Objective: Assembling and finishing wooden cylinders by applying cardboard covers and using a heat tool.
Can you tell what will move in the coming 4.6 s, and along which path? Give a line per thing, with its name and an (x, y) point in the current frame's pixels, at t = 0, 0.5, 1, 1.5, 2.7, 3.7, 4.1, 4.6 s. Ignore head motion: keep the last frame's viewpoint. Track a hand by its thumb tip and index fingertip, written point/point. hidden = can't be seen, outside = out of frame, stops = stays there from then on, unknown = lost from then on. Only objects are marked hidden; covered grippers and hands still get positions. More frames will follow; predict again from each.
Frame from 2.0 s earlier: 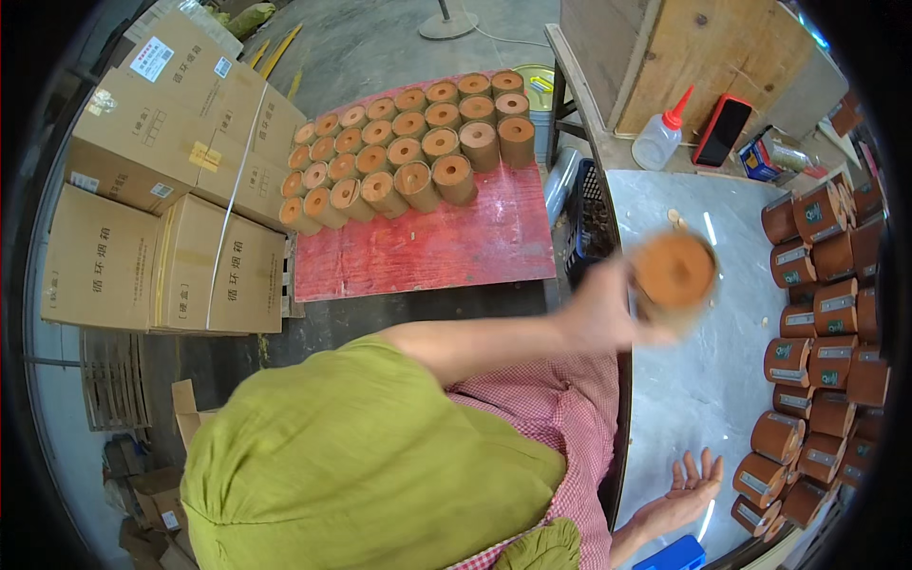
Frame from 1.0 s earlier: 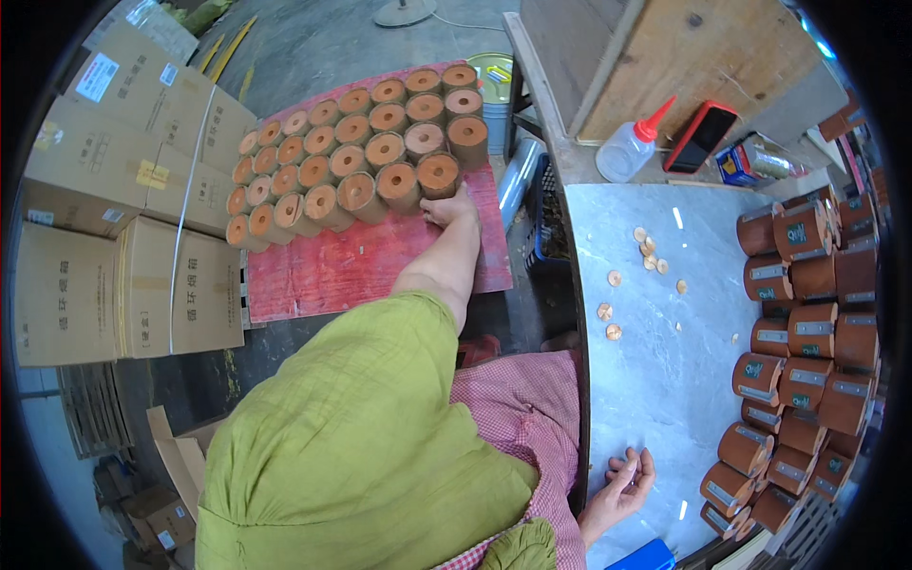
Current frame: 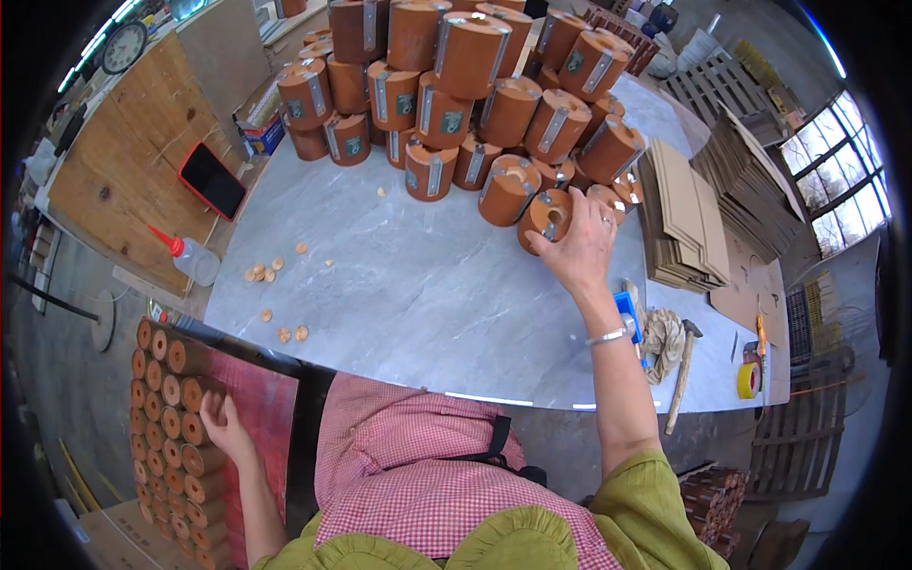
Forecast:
wooden cylinder with metal brackets: (547, 222) (466, 333) (468, 334) (466, 333) (466, 333) (420, 339) (415, 335) (439, 331)
beige cloth rag: (663, 339) (663, 339) (663, 339) (663, 339) (663, 339) (663, 339) (663, 339) (668, 320)
left hand: (225, 399)/(210, 392) (460, 374)/(441, 305) (463, 373)/(441, 314) (459, 371)/(440, 316) (465, 374)/(435, 313) (450, 370)/(414, 310) (369, 314)/(428, 315) (395, 302)/(458, 305)
right hand: (536, 236)/(574, 190) (476, 371)/(506, 296) (477, 373)/(497, 316) (468, 373)/(500, 306) (481, 344)/(489, 305) (510, 377)/(514, 351) (595, 351)/(603, 330) (670, 324)/(681, 310)

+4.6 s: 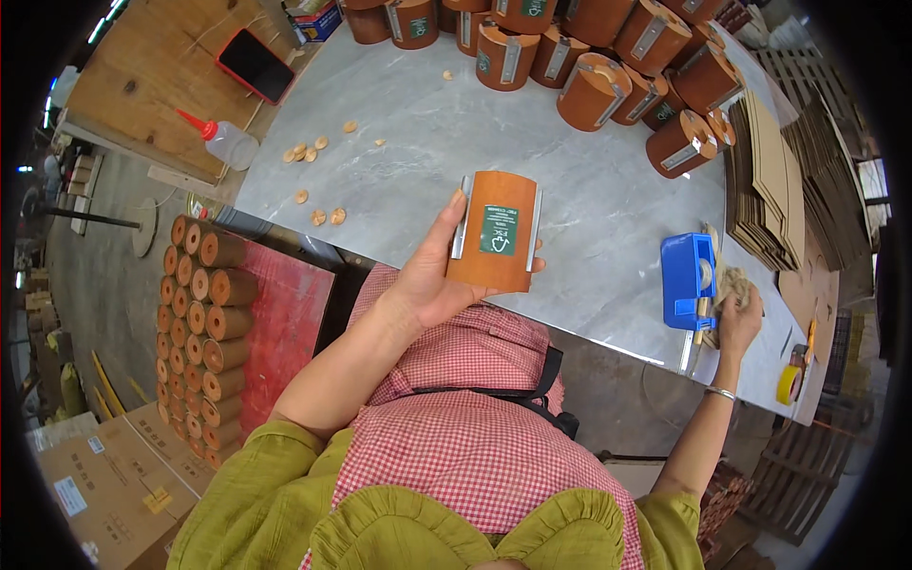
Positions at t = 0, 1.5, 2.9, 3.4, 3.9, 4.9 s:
wooden cylinder with metal brackets: (496, 231) (496, 238) (475, 218) (485, 220) (466, 221) (451, 226)
beige cloth rag: (734, 289) (531, 204) (597, 244) (561, 165) (573, 174) (504, 219)
left hand: (449, 188)/(522, 207) (484, 189)/(514, 193) (429, 170)/(487, 185) (449, 180)/(500, 191) (426, 182)/(484, 186) (418, 188)/(475, 189)
right hand: (734, 295)/(747, 283) (514, 201)/(526, 181) (583, 246)/(592, 228) (547, 161)/(564, 143) (560, 165)/(574, 153) (486, 205)/(500, 185)

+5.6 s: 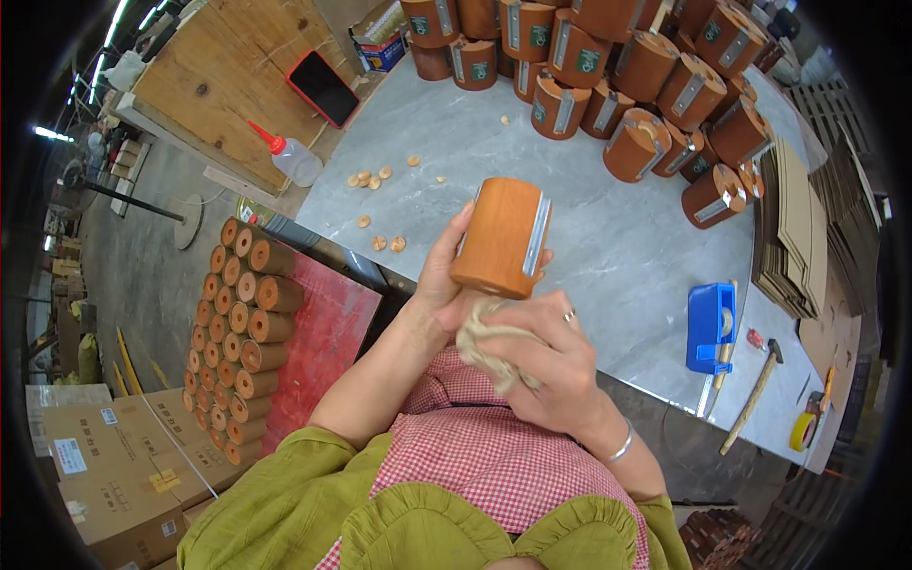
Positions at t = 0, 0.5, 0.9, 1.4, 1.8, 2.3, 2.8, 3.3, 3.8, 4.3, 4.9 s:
wooden cylinder with metal brackets: (502, 238) (509, 199) (528, 195) (515, 164) (507, 170) (501, 173) (500, 154) (490, 148) (480, 180) (520, 193) (513, 179)
beige cloth rag: (496, 342) (576, 235) (614, 134) (583, 160) (533, 132) (534, 173) (485, 180) (580, 241) (600, 208) (605, 143) (733, 314)
left hand: (465, 206)/(523, 214) (459, 147)/(533, 168) (492, 143)/(560, 164) (476, 133)/(523, 135) (477, 138)/(524, 139) (490, 144)/(534, 156) (459, 139)/(510, 132) (435, 120)/(500, 129) (437, 138)/(510, 157) (490, 151)/(553, 164) (488, 145)/(532, 157)
right hand: (494, 353)/(490, 335) (554, 239)/(570, 217) (597, 123)/(606, 109) (555, 175)/(566, 144) (532, 142)/(523, 111) (532, 235)/(504, 207) (514, 205)/(489, 159) (595, 271)/(602, 239) (605, 225)/(611, 213) (610, 137)/(616, 134) (739, 328)/(756, 309)

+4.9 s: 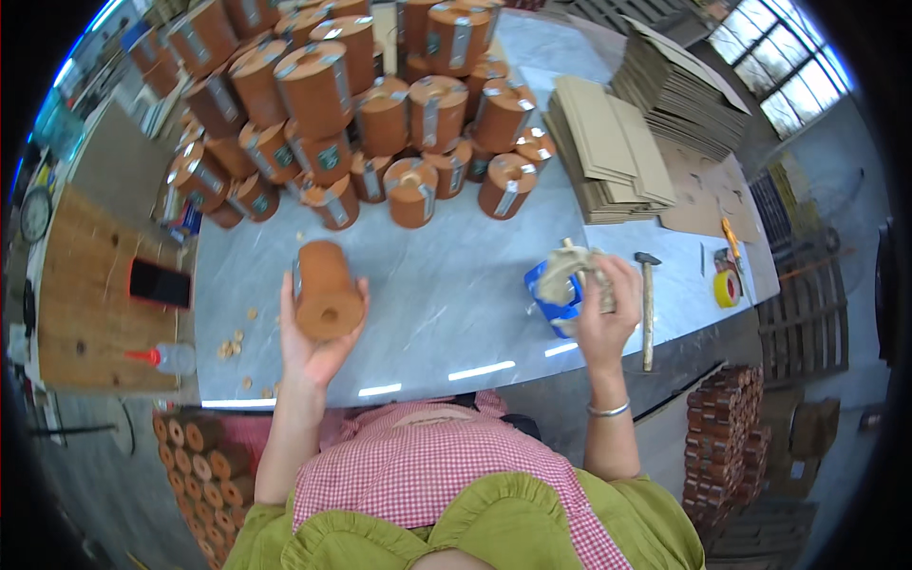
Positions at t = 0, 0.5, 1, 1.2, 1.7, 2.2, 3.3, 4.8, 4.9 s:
wooden cylinder with metal brackets: (326, 291) (322, 337) (324, 359) (328, 362) (332, 353) (343, 337) (371, 324) (357, 314) (354, 312)
beige cloth rag: (573, 276) (618, 299) stops
brown cardboard sheet: hidden (646, 142) (663, 139) (607, 103) (368, 316) (359, 302) (354, 302) (340, 287) (340, 286)
left hand: (294, 277)/(331, 262) (280, 328)/(328, 314) (284, 354)/(327, 336) (289, 357)/(334, 334) (301, 343)/(335, 325) (350, 361)/(317, 306) (382, 349)/(362, 294) (358, 323)/(345, 299) (355, 316)/(346, 298)
right hand: (584, 285)/(590, 263) (637, 179)/(666, 170) (655, 177)/(684, 179) (613, 227)/(648, 197) (427, 395)/(415, 348) (427, 385)/(408, 361) (421, 387)/(407, 367) (376, 296)/(369, 282) (378, 290)/(369, 280)

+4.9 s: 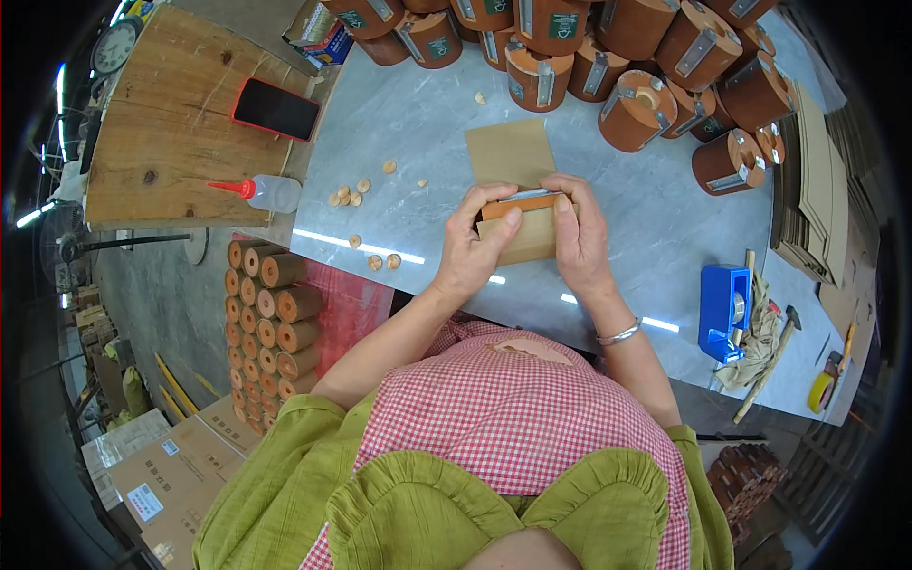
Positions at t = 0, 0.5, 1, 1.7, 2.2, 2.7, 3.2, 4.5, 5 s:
wooden cylinder with metal brackets: (519, 215) (519, 251) (510, 241) (515, 183) (546, 238) (544, 248) (550, 276) (733, 284) (736, 294)
brown cardboard sheet: (513, 178) (507, 210) (498, 204) (523, 181) (520, 263) (507, 259) (549, 264) (733, 284) (736, 294)
left hand: (518, 220)/(512, 194) (510, 247)/(509, 227) (447, 197)/(458, 183) (498, 254)/(503, 234) (552, 278)/(504, 200) (556, 278)/(522, 203) (541, 286)/(558, 244) (744, 296)/(738, 256) (749, 315)/(740, 280)
right hand: (558, 204)/(549, 187) (535, 264)/(545, 223) (498, 253)/(505, 216) (460, 154)/(489, 156) (570, 181)/(541, 197) (583, 219)/(553, 215) (590, 248)/(566, 229) (738, 332)/(738, 327) (731, 341)/(725, 348)

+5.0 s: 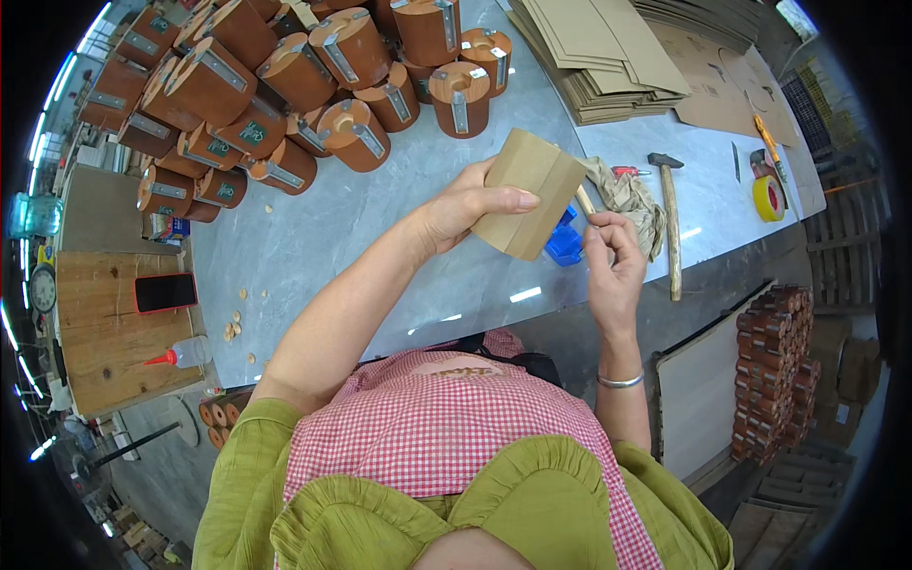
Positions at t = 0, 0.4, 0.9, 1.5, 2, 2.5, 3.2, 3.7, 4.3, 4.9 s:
wooden cylinder with metal brackets: (527, 195) (526, 197) (532, 207) (496, 230) (429, 282) (382, 280) (365, 285) (369, 287) (320, 282) (373, 260)
beige cloth rag: (633, 207) (633, 207) (633, 207) (633, 207) (633, 207) (633, 207) (633, 207) (633, 207) (633, 207) (533, 192)
brown cardboard sheet: (527, 195) (526, 197) (532, 207) (495, 225) (415, 325) (371, 258) (346, 309) (352, 256) (304, 270) (343, 267)
left hand: (535, 203)/(539, 178) (533, 203)/(538, 179) (541, 234)/(539, 174) (506, 270)/(489, 195) (403, 357)/(438, 234) (332, 256)/(395, 239) (393, 314)/(334, 258) (397, 321)/(353, 288) (276, 278)/(308, 255) (319, 252)/(362, 236)
right hand: (583, 235)/(585, 246) (593, 261)/(591, 276) (603, 249)/(606, 262) (511, 238)/(536, 250) (411, 354)/(444, 231) (413, 256)/(412, 243) (397, 264)/(391, 255) (379, 276)/(385, 262) (616, 196)/(628, 170) (529, 216)/(537, 177)

